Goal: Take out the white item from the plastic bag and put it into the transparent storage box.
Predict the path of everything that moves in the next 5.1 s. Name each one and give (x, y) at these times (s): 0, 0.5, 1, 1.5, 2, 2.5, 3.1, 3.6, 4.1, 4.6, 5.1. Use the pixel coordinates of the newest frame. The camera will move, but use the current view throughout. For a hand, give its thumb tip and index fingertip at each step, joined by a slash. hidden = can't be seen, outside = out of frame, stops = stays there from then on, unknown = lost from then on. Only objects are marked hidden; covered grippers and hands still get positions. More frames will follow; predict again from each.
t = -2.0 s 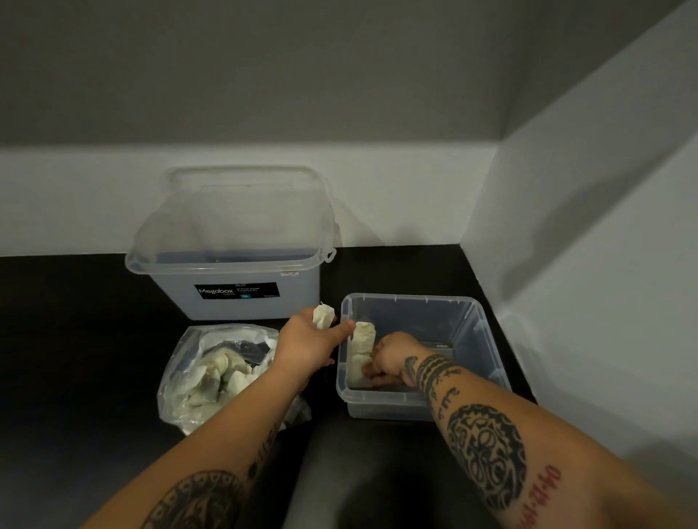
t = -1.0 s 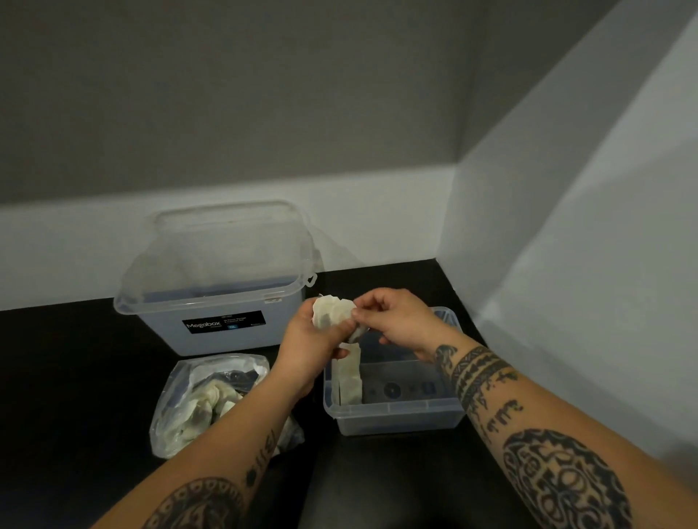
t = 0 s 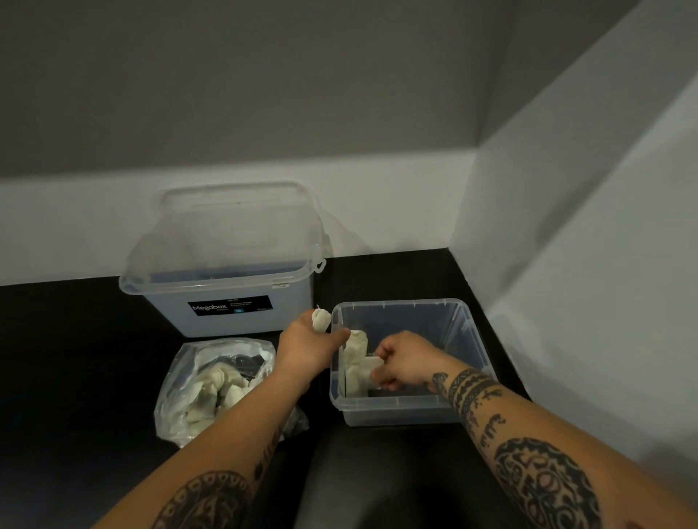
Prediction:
small stack of white tea bags: (321, 320) (315, 326) (313, 306) (347, 295) (314, 309) (304, 322) (317, 308) (340, 299) (311, 321) (312, 330) (312, 330)
white tea bag: (370, 371) (353, 383) (356, 385) (356, 385) (356, 385) hidden hidden hidden hidden hidden hidden
white tea bag: hidden hidden hidden (369, 297) (373, 341) (354, 384) (355, 386) (355, 386) hidden hidden hidden
white tea bag: hidden hidden hidden hidden hidden hidden hidden (365, 310) (355, 383) (350, 387) (350, 390)
left hand: (347, 328)/(333, 321) (344, 331)/(332, 325) (318, 314)/(320, 299) (370, 310)/(359, 287) (332, 305)/(333, 304) (329, 317)/(321, 319) (319, 317)/(324, 293) (372, 311)/(355, 290) (339, 319)/(328, 326) (340, 332)/(327, 330) (341, 333)/(326, 328)
right hand: (373, 378)/(371, 368) (355, 391)/(362, 379) (371, 345)/(380, 344) (378, 291)/(379, 291) (373, 339)/(375, 336) (358, 398)/(363, 384) (371, 359)/(371, 354) (371, 304)/(369, 302) (360, 385)/(364, 379) (358, 391)/(361, 390) (354, 392)/(361, 378)

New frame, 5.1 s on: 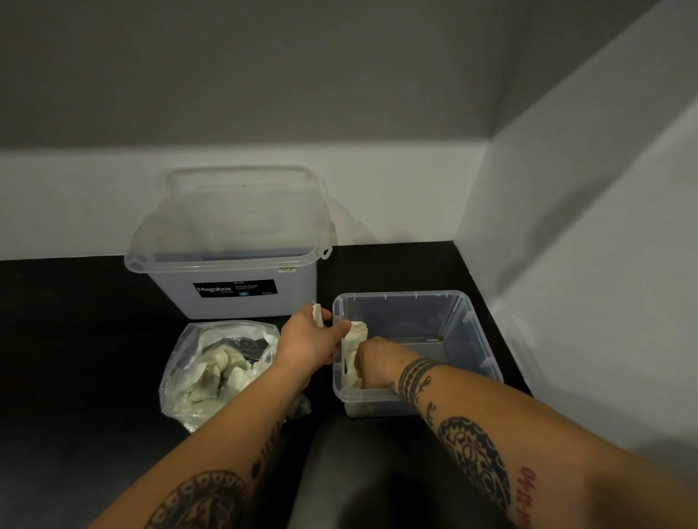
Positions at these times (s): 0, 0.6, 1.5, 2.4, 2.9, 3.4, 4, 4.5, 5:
white tea bag: hidden (336, 279) (382, 334) (377, 338) stops
bunch of white tea bags: hidden hidden hidden hidden hidden hidden (240, 378) (194, 340) (210, 324)
left hand: (346, 319)/(332, 314) (337, 266)/(348, 278) (348, 308)/(341, 295) (345, 307)/(339, 293) (319, 294)/(317, 291) (241, 298)/(249, 302) (189, 374)/(210, 332) (186, 335)/(214, 317) (194, 325)/(213, 318)
right hand: (356, 378)/(363, 365) (376, 285)/(376, 279) (390, 338)/(391, 336) (381, 340)/(390, 341) (387, 338)/(405, 341) (280, 306)/(287, 309) (241, 381)/(250, 365) (189, 333)/(196, 332) (218, 309)/(220, 306)

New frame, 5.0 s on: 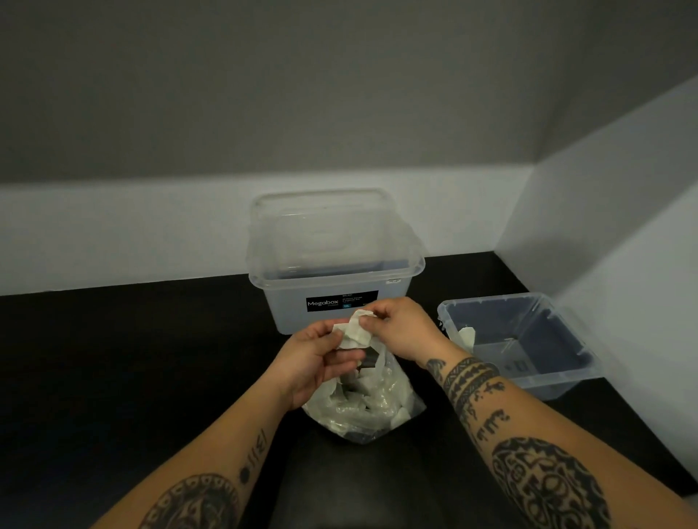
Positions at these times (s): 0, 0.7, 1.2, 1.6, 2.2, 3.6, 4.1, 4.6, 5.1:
bunch of white tea bags: (353, 332) (351, 334) (316, 343) (308, 347) (342, 347) (302, 337) (285, 337) (346, 343) (352, 322)
left hand: (343, 333)/(354, 326) (344, 325)/(358, 318) (327, 326)/(332, 314) (319, 335)/(324, 325) (355, 332)/(359, 339) (316, 330)/(324, 325) (299, 329)/(306, 324) (330, 309)/(363, 335) (363, 325)/(364, 314)
right hand: (361, 317)/(356, 315) (349, 327)/(357, 323) (351, 364)/(349, 365) (328, 395)/(340, 395) (348, 360)/(356, 357) (333, 372)/(347, 373) (329, 369)/(328, 369) (347, 339)/(346, 335) (383, 305)/(384, 305)

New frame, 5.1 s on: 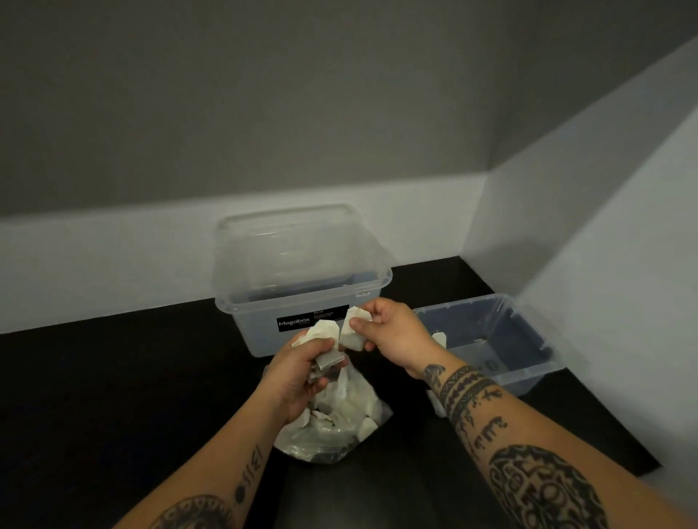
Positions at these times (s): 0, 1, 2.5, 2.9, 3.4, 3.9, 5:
bunch of white tea bags: (322, 339) (427, 302) (422, 298) (441, 293) (434, 296) (417, 305) (423, 302)
white tea bag: (354, 327) (470, 309) (468, 341) (468, 341) (468, 341) hidden hidden
white tea bag: hidden hidden hidden hidden (461, 300) (449, 348) (441, 350)
left hand: (333, 341)/(334, 330) (443, 301)/(437, 294) (426, 291)/(420, 290) (459, 295)/(447, 288) (452, 302)/(438, 288) (430, 305)/(420, 297) (434, 304)/(421, 292)
right hand: (351, 320)/(352, 319) (465, 313)/(460, 309) (461, 340)/(454, 337) (463, 293)/(457, 288) (464, 298)/(460, 297) (458, 348)/(456, 346) (468, 341)/(459, 339)

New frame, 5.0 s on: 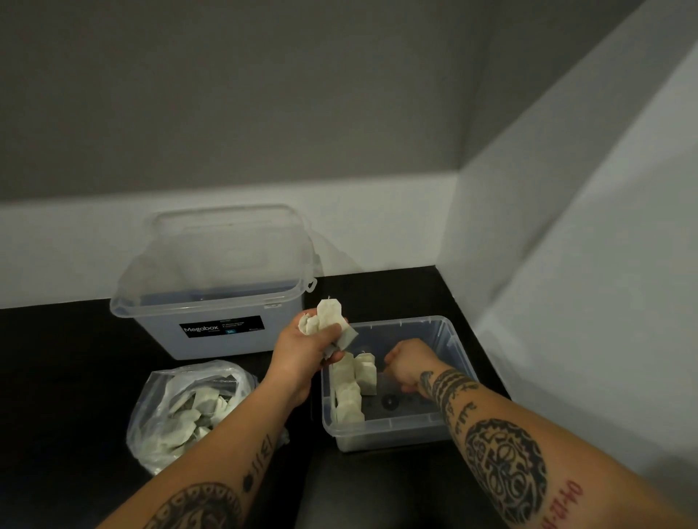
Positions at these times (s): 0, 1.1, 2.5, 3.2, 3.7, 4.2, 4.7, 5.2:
bunch of white tea bags: (327, 322) (325, 329) (326, 325) (321, 334) (321, 331) (320, 330) (347, 329) (339, 327)
white tea bag: hidden hidden (364, 331) (372, 388) stops
left hand: (338, 326)/(329, 309) (340, 334)/(330, 322) (351, 325)/(349, 320) (340, 332)/(343, 332) (340, 330)/(341, 328) (342, 329)/(340, 328) (358, 336)/(351, 319) (366, 336)/(355, 322)
right hand: (395, 368)/(391, 364) (375, 380)/(376, 375) (366, 315)/(365, 313) (377, 381)/(381, 379) (373, 377)/(382, 378) (368, 385)/(377, 384) (377, 310)/(372, 309) (369, 330)/(367, 321)

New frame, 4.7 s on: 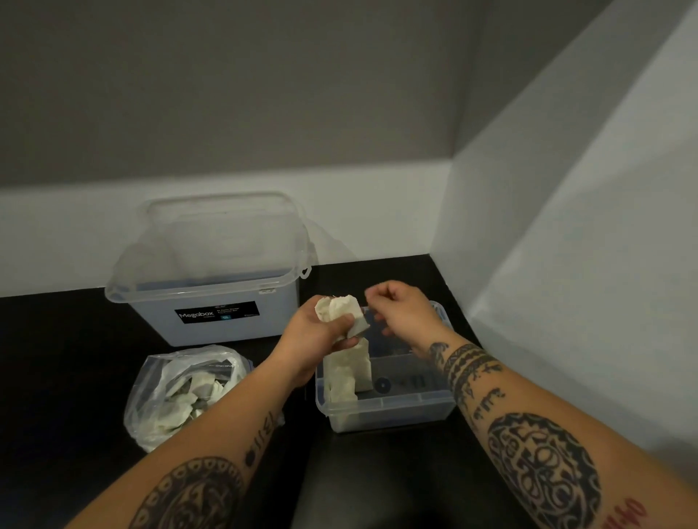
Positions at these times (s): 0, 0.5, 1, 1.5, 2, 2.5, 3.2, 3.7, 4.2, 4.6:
bunch of white tea bags: (340, 313) (332, 311) (317, 312) (317, 313) (332, 311) (327, 309) (323, 319) (328, 320) (358, 309) (354, 307)
white tea bag: hidden (366, 318) (368, 382) (360, 376) (363, 378) (363, 378) hidden hidden hidden hidden
white tea bag: hidden hidden hidden hidden hidden (370, 327) (363, 384) stops
left hand: (352, 319)/(345, 303) (359, 320)/(348, 306) (327, 316)/(329, 309) (328, 318)/(329, 309) (345, 308)/(340, 304) (347, 307)/(348, 307) (337, 311)/(338, 314) (334, 316)/(335, 306) (367, 305)/(369, 302) (360, 307)/(356, 302)
right hand: (370, 294)/(365, 293) (362, 313)/(360, 304) (371, 378)/(369, 371) (366, 383)/(372, 378) (378, 332)/(374, 330) (375, 315)/(371, 312) (369, 381)/(373, 381) (379, 363)/(382, 364) (367, 313)/(364, 307) (370, 308)/(373, 297)

